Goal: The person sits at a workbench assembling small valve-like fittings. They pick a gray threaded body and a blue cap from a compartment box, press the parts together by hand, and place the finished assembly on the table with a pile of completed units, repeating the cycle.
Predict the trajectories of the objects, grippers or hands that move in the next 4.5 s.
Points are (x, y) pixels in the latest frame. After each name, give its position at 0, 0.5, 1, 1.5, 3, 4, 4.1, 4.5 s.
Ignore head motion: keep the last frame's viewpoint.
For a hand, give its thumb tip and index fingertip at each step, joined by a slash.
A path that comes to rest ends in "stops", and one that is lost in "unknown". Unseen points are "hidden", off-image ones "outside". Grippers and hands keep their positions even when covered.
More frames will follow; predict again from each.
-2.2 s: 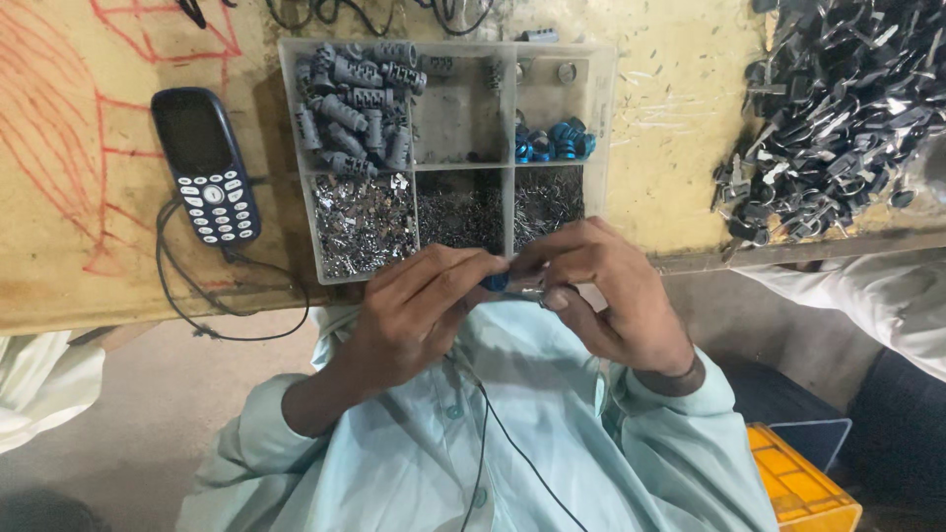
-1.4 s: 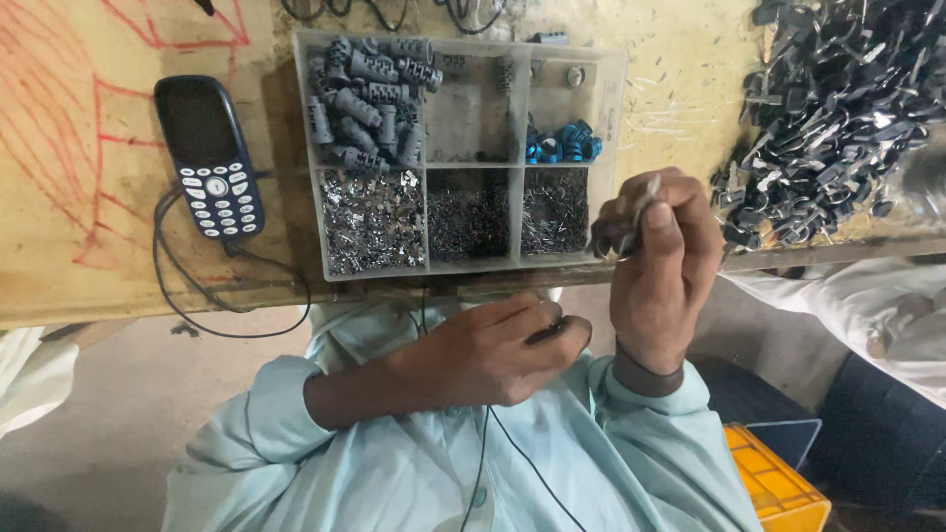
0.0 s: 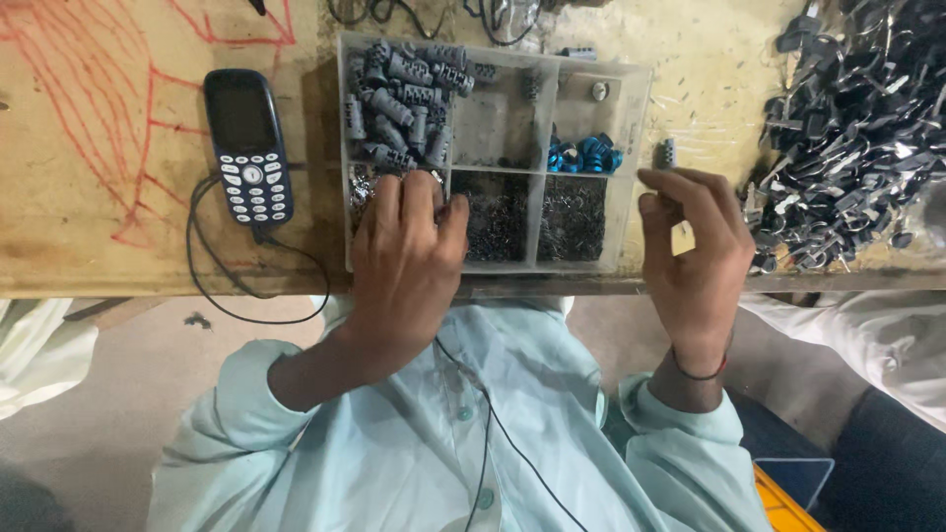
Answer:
left hand: (450, 223)/(451, 209) (459, 224)/(456, 212) (438, 243)/(439, 226) (249, 188)/(239, 175) (235, 186)/(231, 171) (464, 250)/(468, 238) (478, 254)/(486, 237) (495, 262)/(506, 234)
right hand: (649, 197)/(648, 181) (592, 216)/(589, 190) (546, 213)/(536, 191) (511, 222)/(497, 196) (488, 235)/(490, 210) (510, 238)/(515, 219) (516, 246)/(511, 245) (521, 253)/(512, 249)

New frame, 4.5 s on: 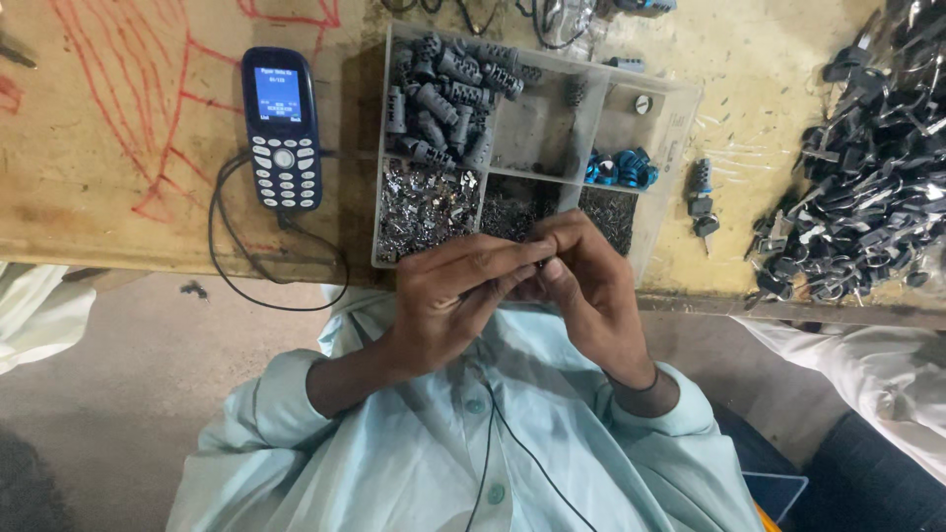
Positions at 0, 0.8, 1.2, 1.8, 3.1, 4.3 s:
gray slotted lock cylinder: (576, 92) (576, 92) (576, 92) (576, 92) (576, 92) (555, 269)
left hand: (523, 271)/(539, 246) (524, 273)/(524, 261) (530, 289)/(529, 275) (534, 282)/(541, 272) (515, 282)/(522, 277) (532, 281)/(522, 281)
right hand: (549, 264)/(538, 258) (584, 258)/(596, 244) (626, 247)/(631, 241) (552, 288)/(566, 275) (573, 190)/(576, 176) (571, 257)/(554, 230)

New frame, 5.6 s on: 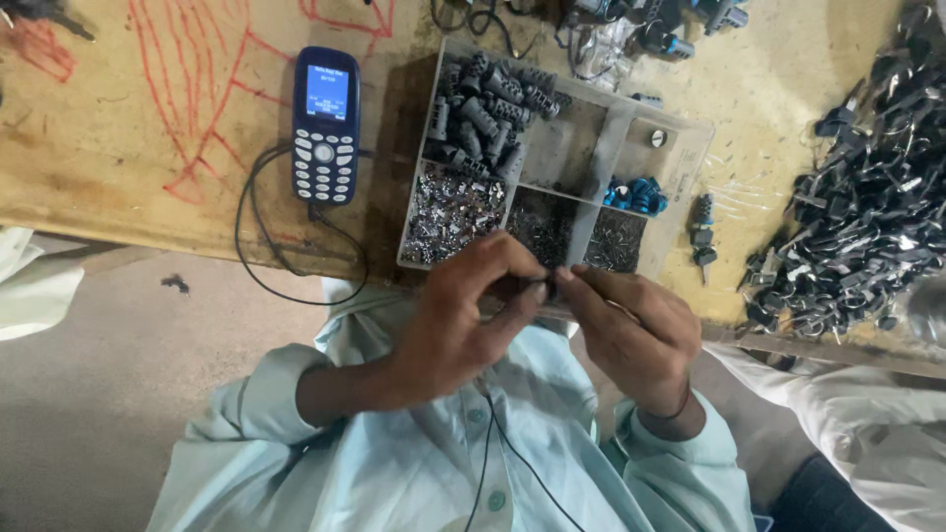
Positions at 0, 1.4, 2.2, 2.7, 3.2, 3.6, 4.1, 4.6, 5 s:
gray slotted lock cylinder: (551, 287) (557, 282) (563, 274) (556, 272) (551, 278) (552, 293) (556, 285) (554, 290) (562, 326)
blue cap: hidden hidden hidden hidden hidden hidden (662, 206) (558, 291) (566, 333)
left hand: (546, 304)/(537, 289) (532, 275)/(534, 275) (530, 268)/(531, 268) (537, 274)/(531, 281) (536, 283)/(525, 282) (548, 312)/(550, 286) (536, 317)/(560, 294) (542, 311)/(546, 299) (557, 339)/(581, 311)
right hand: (571, 287)/(567, 280) (558, 290)/(568, 267) (575, 281)/(569, 252) (569, 265)/(564, 246) (559, 279)/(559, 262) (543, 304)/(563, 277) (668, 201)/(674, 189) (569, 292)/(575, 282) (572, 334)/(575, 289)

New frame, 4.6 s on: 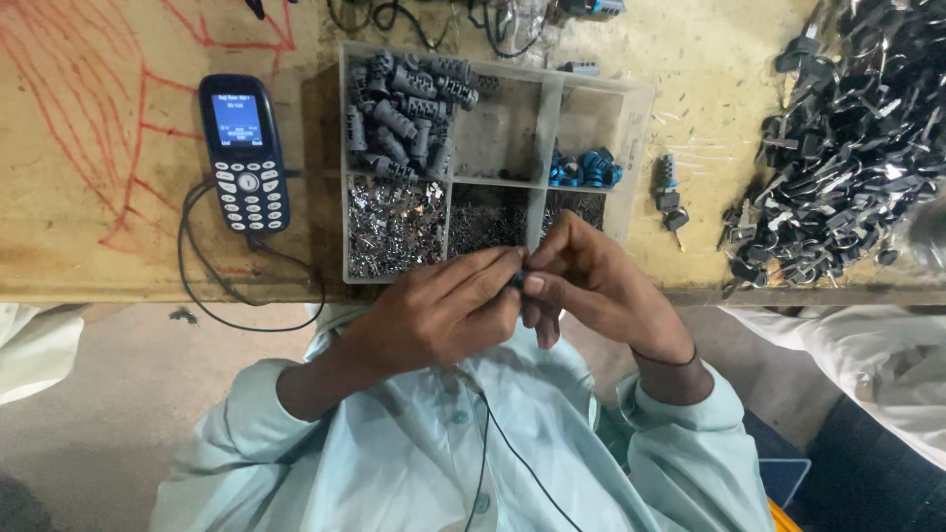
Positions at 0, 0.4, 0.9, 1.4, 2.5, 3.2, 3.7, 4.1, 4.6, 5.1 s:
gray lock cylinder with blue cap: (667, 171) (667, 171) (657, 228) (558, 242) hidden hidden hidden hidden hidden hidden
black-headed keys on a ring: (671, 210) (671, 210) (691, 246) (586, 279) hidden hidden hidden hidden hidden hidden
gray slotted lock cylinder: (510, 281) (521, 318) (524, 303) (516, 314) hidden hidden hidden hidden hidden hidden
blue cap: (519, 279) (530, 323) (541, 307) (536, 316) hidden hidden hidden hidden hidden hidden
left hand: (504, 303)/(504, 291) (522, 330)/(538, 299) (533, 317)/(540, 281) (525, 329)/(531, 297) (452, 288)/(446, 276) (436, 264)/(436, 247) (478, 271)/(486, 254) (494, 287)/(509, 260) (500, 300)/(514, 273) (487, 286)/(493, 273)
right hand: (533, 278)/(539, 266) (537, 322)/(535, 275) (677, 253)/(692, 230) (573, 309)/(638, 285) (622, 207)/(704, 128) (504, 256)/(504, 242) (526, 272)/(520, 266) (528, 271)/(520, 266) (520, 282)/(524, 274) (557, 268)/(559, 256)

